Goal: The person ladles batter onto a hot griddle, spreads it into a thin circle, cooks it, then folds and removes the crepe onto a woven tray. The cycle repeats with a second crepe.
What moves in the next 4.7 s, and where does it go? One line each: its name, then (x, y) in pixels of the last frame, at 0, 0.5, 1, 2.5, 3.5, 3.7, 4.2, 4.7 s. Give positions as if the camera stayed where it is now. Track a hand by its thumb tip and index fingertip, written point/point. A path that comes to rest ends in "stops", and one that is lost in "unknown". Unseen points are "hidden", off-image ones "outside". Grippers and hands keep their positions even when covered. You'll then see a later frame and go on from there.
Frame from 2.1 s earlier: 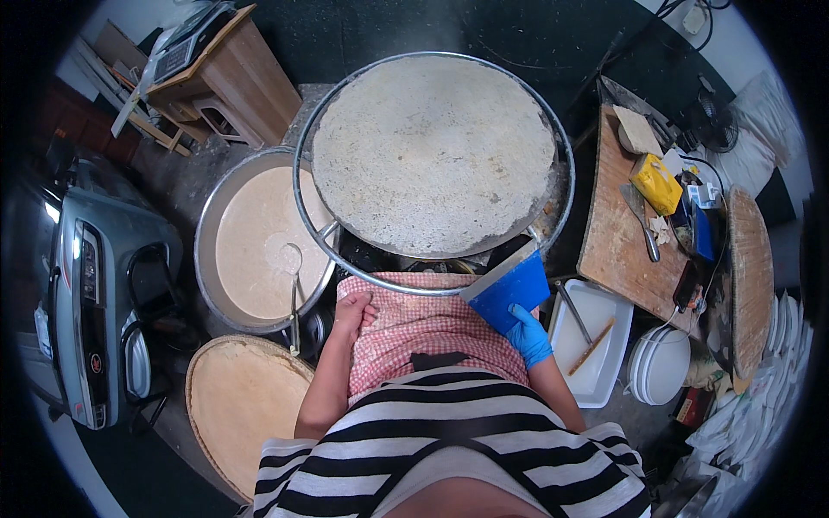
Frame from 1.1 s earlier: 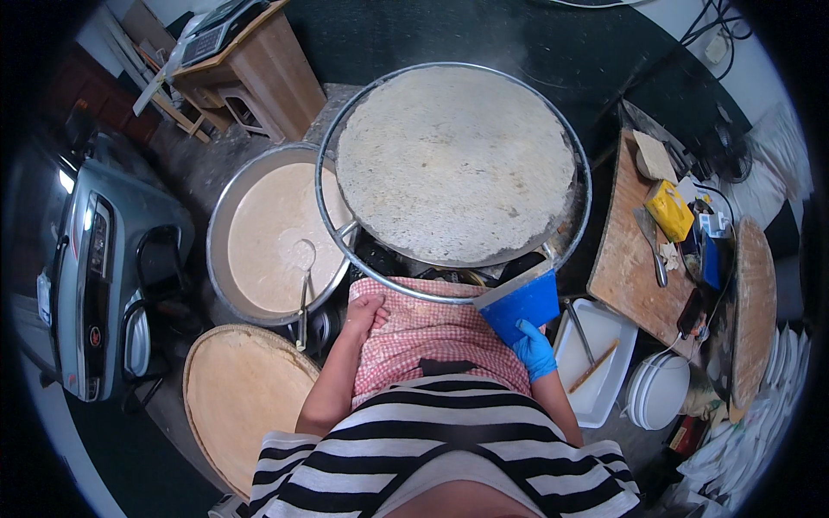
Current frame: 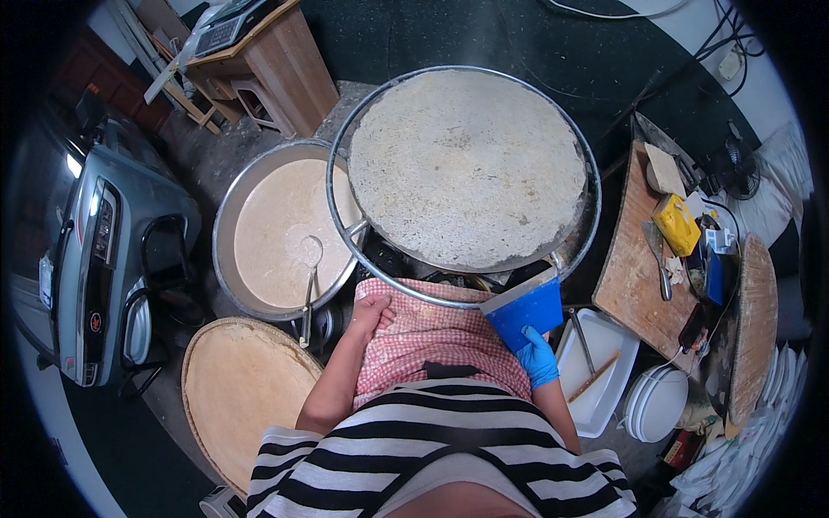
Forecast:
blue scraper: (525, 310) (524, 309) (525, 310) (526, 312) (519, 305) (500, 292) (423, 286) (390, 250)
left hand: (387, 298)/(389, 302) (387, 298)/(388, 303) (387, 298)/(390, 303) (375, 260)/(381, 263) (353, 245)/(360, 252) (378, 254)/(386, 260) (446, 306)/(450, 305) (360, 245)/(366, 249)

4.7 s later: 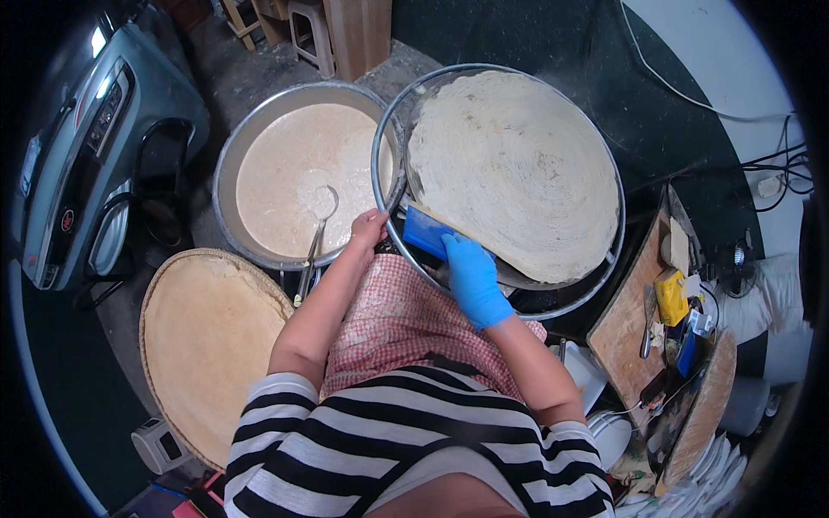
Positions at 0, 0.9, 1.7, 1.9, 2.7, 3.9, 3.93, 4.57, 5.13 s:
blue scraper: (429, 233) (414, 197) (412, 166) (413, 161) (442, 143) hidden hidden hidden (551, 274)
large thin crepe: (513, 175) (516, 170) (518, 165) (518, 163) (533, 159) (559, 150) (560, 149) (526, 157) (505, 161)
left hand: (385, 214)/(390, 220) (415, 249)/(420, 257) (442, 272)/(441, 279) (404, 229)/(409, 239) (474, 310)/(475, 319) (426, 300)/(434, 305) (425, 300)/(434, 304) (426, 255)/(412, 223) (514, 247)/(513, 244)
right hand: (455, 256)/(449, 238) (439, 218)/(434, 202) (436, 182)/(435, 172) (435, 178)/(433, 170) (466, 141)/(469, 136) (525, 136)/(530, 134) (527, 137)/(532, 134) (518, 221)/(527, 207) (552, 324)/(560, 302)

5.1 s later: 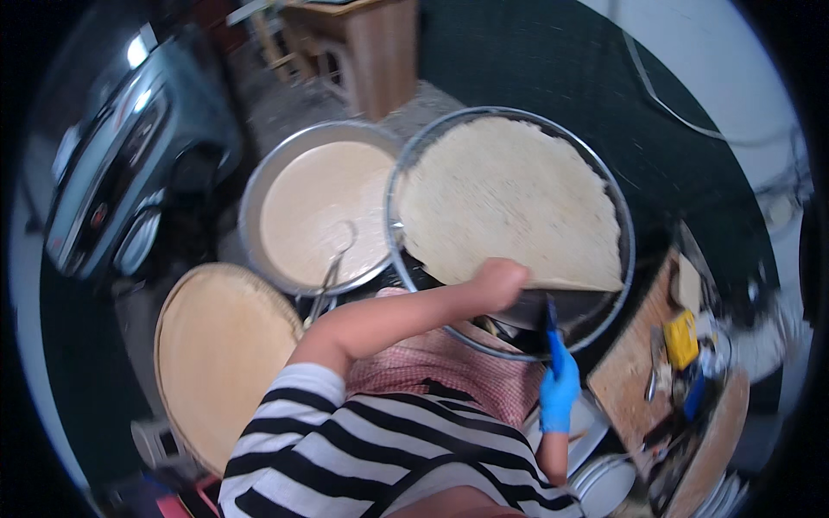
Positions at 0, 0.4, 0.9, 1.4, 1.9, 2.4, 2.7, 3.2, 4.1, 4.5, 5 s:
blue scraper: (551, 315) (600, 304) (592, 257) (583, 257) (579, 247) (587, 250) (584, 250) (594, 260) (574, 245) (563, 244) (572, 260)
large thin crepe: (509, 203) (460, 212) (192, 383) (188, 402) (205, 420) (215, 425) (216, 423) (186, 429) stops
round woven tray with stacked crepes: (227, 363) (227, 363) (227, 363) (227, 363) (227, 363) (227, 363) (227, 363) (227, 363) (236, 396) (228, 413) (231, 425)
left hand: (514, 288)/(513, 285) (424, 175)/(418, 166) (215, 391)/(214, 382) (256, 421)/(257, 421) (287, 454)/(289, 451) (299, 463)/(302, 461) (302, 467)/(306, 465) (269, 423)/(259, 424) (340, 414)/(327, 397) (317, 421)/(311, 415) (272, 356)/(257, 352)
right hand: (549, 364)/(558, 343) (585, 342)/(596, 330) (568, 306)/(586, 291) (552, 307)/(578, 272) (562, 293)/(576, 276) (567, 293)/(581, 277) (569, 295)/(581, 279) (574, 304)/(588, 289) (549, 290)/(569, 269) (536, 293)/(553, 271) (542, 309)/(558, 288)

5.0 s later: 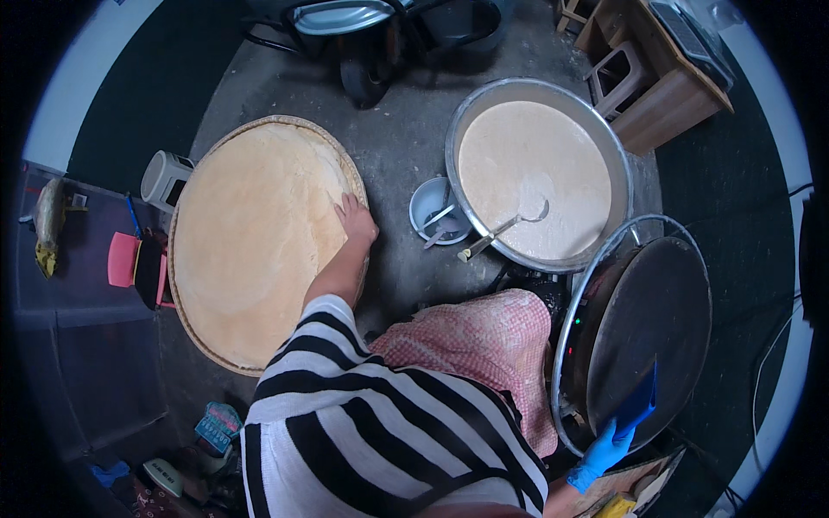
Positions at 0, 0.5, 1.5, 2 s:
blue scraper: (637, 400) (598, 377) (569, 490) (569, 498)
round woven tray with stacked crepes: (267, 243) (298, 223) (344, 179) (340, 199)
left hand: (369, 224)/(358, 208) (395, 253)/(392, 231) (423, 217)/(420, 198) (478, 254)/(471, 248)
right hand: (615, 420)/(631, 416) (593, 422)/(610, 404) outside/(559, 517) (509, 475)/(502, 472)

